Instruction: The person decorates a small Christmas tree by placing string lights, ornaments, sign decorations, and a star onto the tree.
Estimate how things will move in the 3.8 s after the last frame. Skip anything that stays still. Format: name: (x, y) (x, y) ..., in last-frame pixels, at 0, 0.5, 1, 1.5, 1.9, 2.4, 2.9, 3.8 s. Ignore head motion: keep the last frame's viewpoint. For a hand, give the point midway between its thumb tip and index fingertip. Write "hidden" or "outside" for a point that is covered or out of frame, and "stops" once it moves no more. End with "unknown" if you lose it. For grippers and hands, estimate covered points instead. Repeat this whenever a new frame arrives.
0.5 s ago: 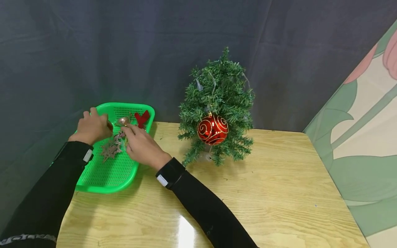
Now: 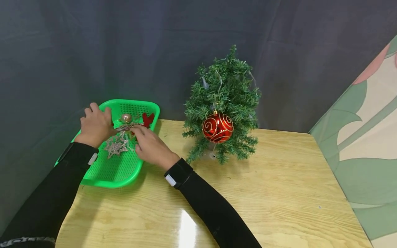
red and gold striped ball ornament: (118, 121) (120, 118) (146, 162) (199, 189) (225, 190) (243, 181) (266, 132) (262, 131)
left hand: (114, 125) (134, 119) (163, 156) (209, 185) (234, 176) (246, 158) (263, 107) (265, 109)
right hand: (138, 136) (145, 130) (173, 158) (212, 172) (223, 167) (251, 155) (274, 98) (270, 103)

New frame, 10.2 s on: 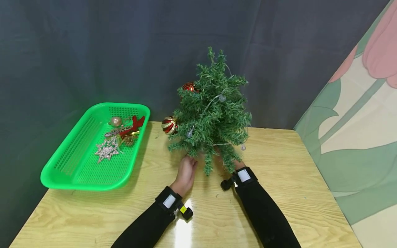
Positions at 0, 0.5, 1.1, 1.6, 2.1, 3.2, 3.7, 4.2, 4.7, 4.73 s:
pine cone ornament: (128, 141) (128, 141) (128, 141) hidden hidden hidden hidden (153, 155) (169, 152) (169, 152)
left hand: (198, 154) (197, 149) (159, 144) (148, 129) (136, 138) (135, 142) (136, 142) (163, 158) (182, 155) (182, 155)

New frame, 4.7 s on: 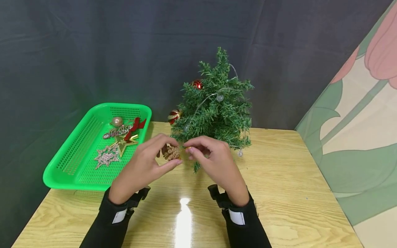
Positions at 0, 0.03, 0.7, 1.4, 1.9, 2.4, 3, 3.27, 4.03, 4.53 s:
pine cone ornament: (171, 152) (171, 152) (193, 164) (202, 133) (207, 124) (208, 129) (212, 129) stops
left hand: (184, 155) (185, 155) (200, 153) (204, 125) (209, 111) (210, 116) (199, 134) (177, 161) (113, 151) (110, 157)
right hand: (190, 149) (191, 149) (199, 147) (212, 126) (220, 110) (220, 117) (204, 150) (179, 171) (120, 166) (120, 170)

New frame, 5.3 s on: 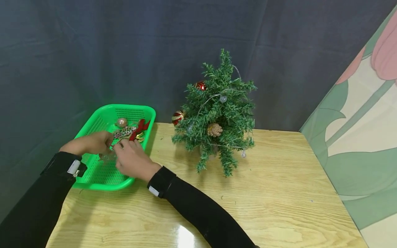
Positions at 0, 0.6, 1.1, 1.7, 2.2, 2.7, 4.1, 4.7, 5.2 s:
glittery snowflake ornament: (109, 154) (125, 159) (167, 162) (203, 173) (232, 179) (236, 166) hidden (252, 158) (251, 155)
left hand: (114, 152) (124, 156) (167, 159) (205, 169) (236, 167) (241, 160) (254, 134) stops
right hand: (122, 154) (140, 159) (183, 165) (226, 152) (233, 151) (250, 151) (258, 120) (256, 118) (254, 118)

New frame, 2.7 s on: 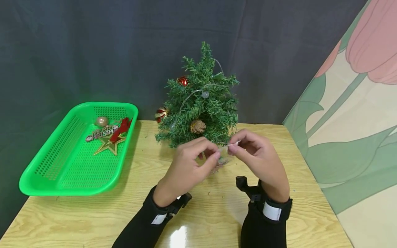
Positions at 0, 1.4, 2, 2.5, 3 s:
glittery snowflake ornament: (218, 164) hidden (235, 154) (235, 151) hidden
left hand: (225, 157) (238, 130) (233, 129) (236, 129) (238, 124)
right hand: (233, 147) (242, 115) (240, 113) (238, 113) (234, 120)

